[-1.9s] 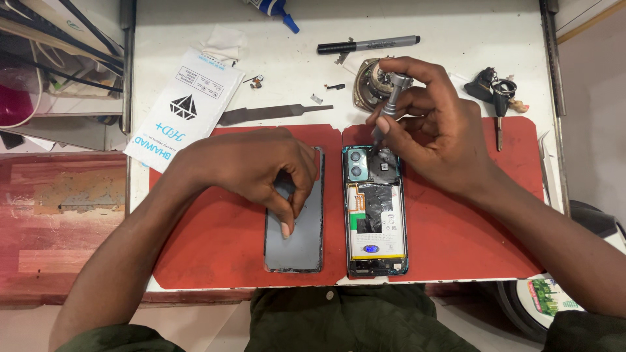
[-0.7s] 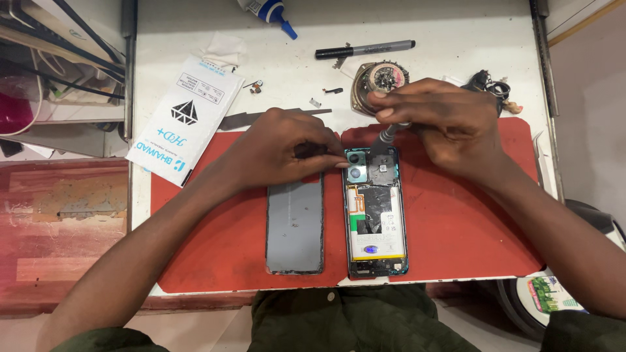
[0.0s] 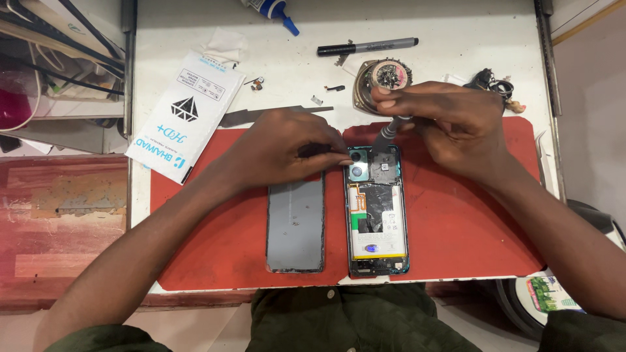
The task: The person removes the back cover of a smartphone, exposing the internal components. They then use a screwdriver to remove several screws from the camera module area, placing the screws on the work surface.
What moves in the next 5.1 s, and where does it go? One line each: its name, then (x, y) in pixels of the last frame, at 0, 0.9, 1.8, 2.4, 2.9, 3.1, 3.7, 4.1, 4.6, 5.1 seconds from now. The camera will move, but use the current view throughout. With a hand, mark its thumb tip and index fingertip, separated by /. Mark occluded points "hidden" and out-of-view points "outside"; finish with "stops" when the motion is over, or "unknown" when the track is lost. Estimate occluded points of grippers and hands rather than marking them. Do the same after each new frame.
grey precision screwdriver: (388, 131) (386, 131) (386, 129) (387, 115) (383, 118) (381, 127) (383, 134) (383, 139) (380, 141) (376, 141)
left hand: (344, 167)/(339, 153) (343, 165)/(341, 152) (337, 173)/(344, 138) (350, 175)/(349, 152) stops
right hand: (413, 119)/(391, 107) (413, 121)/(386, 106) (405, 119)/(385, 99) (389, 122)/(384, 73) (387, 124)/(378, 84) (393, 130)/(377, 100) (403, 126)/(381, 120) (394, 136)/(382, 127) (392, 132)/(377, 123) (388, 142)/(371, 126)

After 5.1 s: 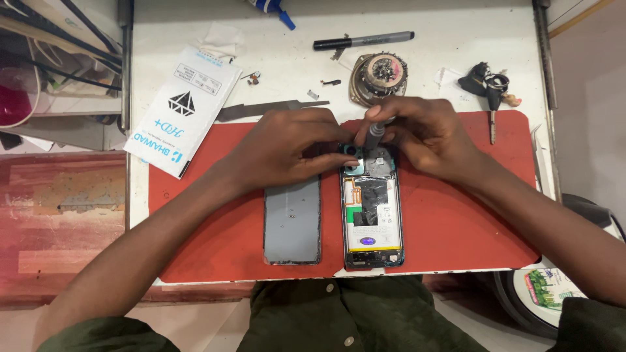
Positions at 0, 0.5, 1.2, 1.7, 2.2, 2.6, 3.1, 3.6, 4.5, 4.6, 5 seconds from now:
left hand: (348, 167)/(347, 143) (347, 163)/(345, 140) (348, 162)/(350, 137) (358, 151)/(369, 126) (372, 144)/(364, 128) (369, 142)/(374, 123) (382, 143)/(382, 120) (354, 121)/(350, 120) (356, 143)/(347, 135) (355, 148)/(348, 136) (359, 168)/(355, 145)
right hand: (387, 134)/(370, 118) (389, 134)/(372, 116) (388, 134)/(365, 116) (409, 157)/(368, 117) (411, 160)/(368, 116) (416, 160)/(372, 109) (423, 146)/(381, 97) (386, 135)/(373, 107) (400, 121)/(375, 100) (398, 121)/(374, 98) (393, 125)/(374, 99)

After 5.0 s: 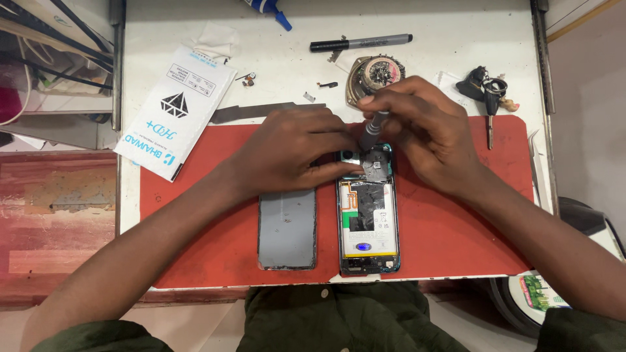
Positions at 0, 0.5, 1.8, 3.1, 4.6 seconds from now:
grey precision screwdriver: (373, 128) (374, 121) (387, 105) (398, 113) (386, 126)
left hand: (353, 172)/(349, 149) (354, 174)/(352, 148) (283, 227)/(273, 209) (353, 175)/(346, 156) (352, 176)/(352, 149)
right hand: (388, 129)/(369, 103) (389, 121)/(371, 83) (391, 105)/(384, 59) (394, 124)/(419, 71) (379, 139)/(391, 91)

